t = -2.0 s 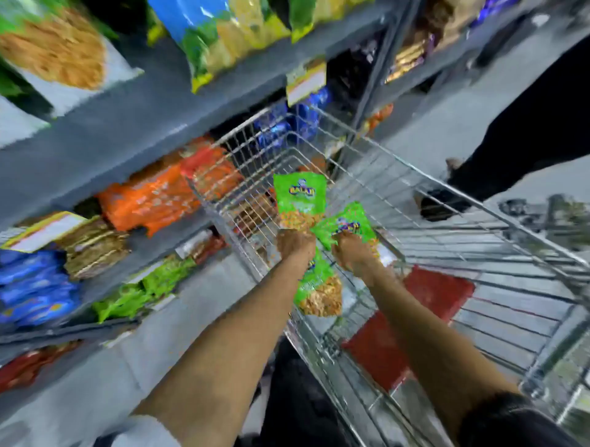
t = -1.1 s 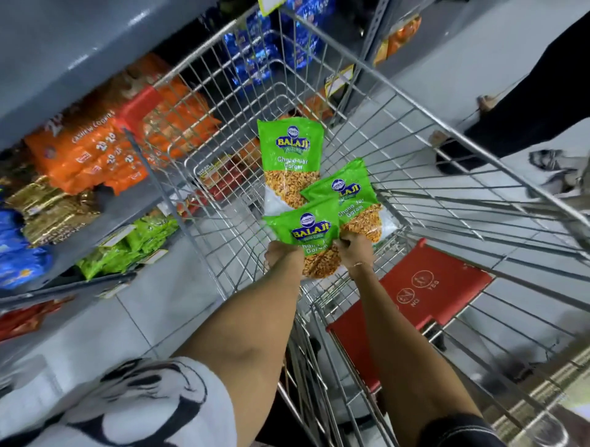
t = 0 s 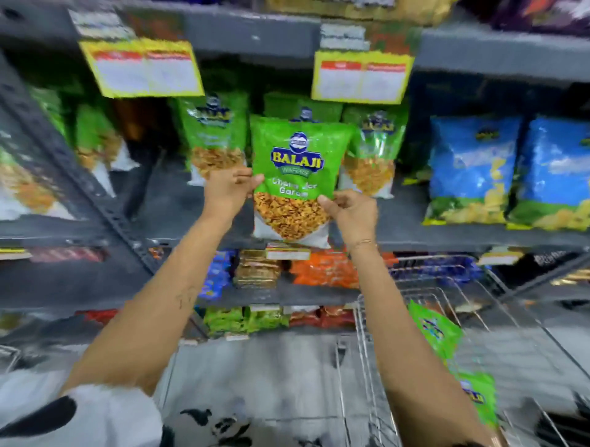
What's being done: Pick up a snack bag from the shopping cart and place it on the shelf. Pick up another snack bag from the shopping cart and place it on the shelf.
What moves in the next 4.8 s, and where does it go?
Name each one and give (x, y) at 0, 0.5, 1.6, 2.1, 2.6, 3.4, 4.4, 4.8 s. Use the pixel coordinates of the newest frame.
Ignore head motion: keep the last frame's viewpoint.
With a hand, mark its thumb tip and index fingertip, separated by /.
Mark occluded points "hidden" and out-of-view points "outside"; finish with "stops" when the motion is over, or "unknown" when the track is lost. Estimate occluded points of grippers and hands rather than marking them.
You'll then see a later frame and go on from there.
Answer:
green Balaji snack bag: (295, 180) (179, 157) hidden hidden hidden hidden (173, 152) (173, 152)
green Balaji snack bag: (435, 332) (435, 332) (435, 332) (440, 339) (429, 342) (474, 260) (261, 153) (261, 151)
left hand: (261, 179)/(255, 179) (147, 146)/(146, 147) (421, 275)/(419, 279) (432, 340)/(424, 336) (413, 333)/(411, 342) (433, 259)/(430, 256) (228, 161)/(218, 159) (220, 162)/(222, 166)
right hand: (320, 198)/(327, 199) (192, 161)/(205, 167) (437, 302)/(434, 303) (470, 374)/(472, 376) (451, 354)/(451, 354) (508, 273)/(511, 274) (286, 150)/(294, 161) (290, 151)/(297, 155)

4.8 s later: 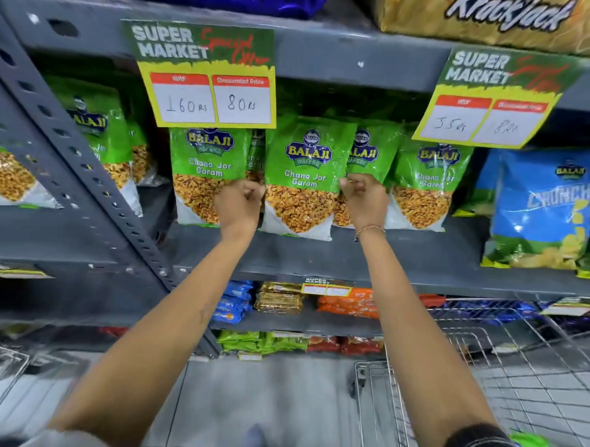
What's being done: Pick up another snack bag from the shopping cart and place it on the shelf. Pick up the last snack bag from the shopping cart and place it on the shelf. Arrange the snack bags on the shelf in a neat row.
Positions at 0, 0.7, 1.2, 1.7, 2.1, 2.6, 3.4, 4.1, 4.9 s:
green Balaji snack bag: (529, 441) (529, 441) outside outside (514, 431) (531, 311) (399, 188) stops
left hand: (261, 187)/(262, 190) (511, 394)/(497, 396) outside outside (509, 422)/(495, 421) (521, 318)/(517, 329) (384, 194)/(361, 191) (380, 221)/(363, 226) (384, 247)/(372, 245)
right hand: (340, 179)/(346, 183) (538, 425)/(531, 427) outside outside outside (584, 346)/(588, 345) (436, 209)/(440, 214) (429, 229)/(427, 225) (423, 250)/(428, 236)

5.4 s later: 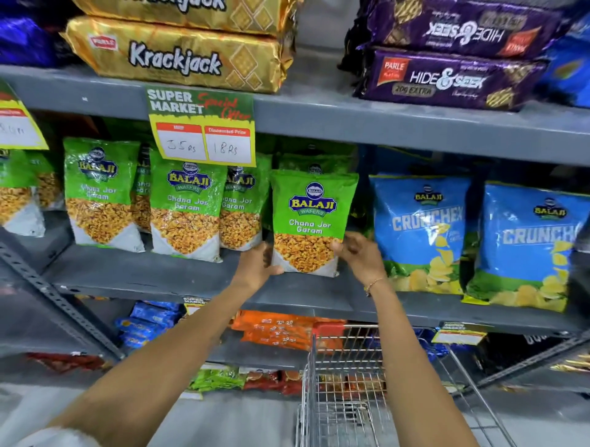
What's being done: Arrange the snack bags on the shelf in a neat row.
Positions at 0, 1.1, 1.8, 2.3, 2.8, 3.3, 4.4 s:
green Balaji snack bag: (187, 203) (187, 203) (187, 203) (191, 203) (199, 208) (237, 215) (225, 214)
left hand: (284, 270)/(272, 260) (289, 271)/(274, 256) (248, 258)/(252, 259) (155, 236)/(145, 222) (175, 255)/(153, 240) (215, 263)/(195, 248) (205, 269)/(197, 250)
right hand: (330, 246)/(337, 240) (313, 167)/(305, 170) (282, 182)/(279, 183) (205, 246)/(217, 248) (213, 254)/(224, 254) (249, 252)/(259, 265) (261, 174)/(260, 168)

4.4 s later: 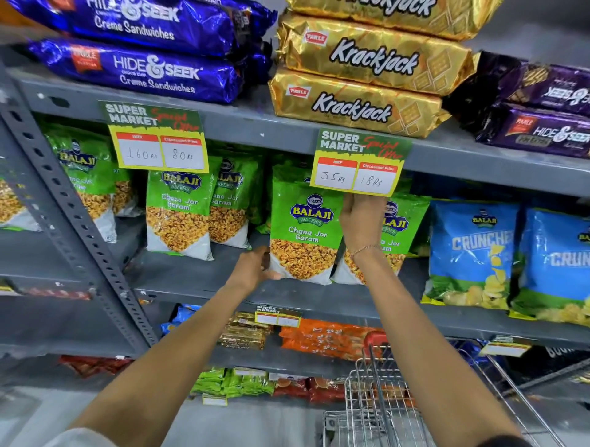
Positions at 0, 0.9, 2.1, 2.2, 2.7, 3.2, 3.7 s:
green Balaji snack bag: (181, 206) (183, 204) (213, 214) (212, 215) (212, 214) (213, 215) (201, 213)
left hand: (279, 279)/(270, 261) (158, 245)/(150, 234) (201, 256)/(186, 240) (199, 261)/(190, 241) (198, 258)/(195, 237) (199, 260)/(194, 237) (215, 245)/(195, 211)
right hand: (352, 196)/(350, 190) (189, 248)/(205, 243) (226, 197)/(249, 193) (232, 179)/(249, 182) (236, 168)/(242, 162) (228, 173)/(221, 177) (250, 246)/(266, 223)

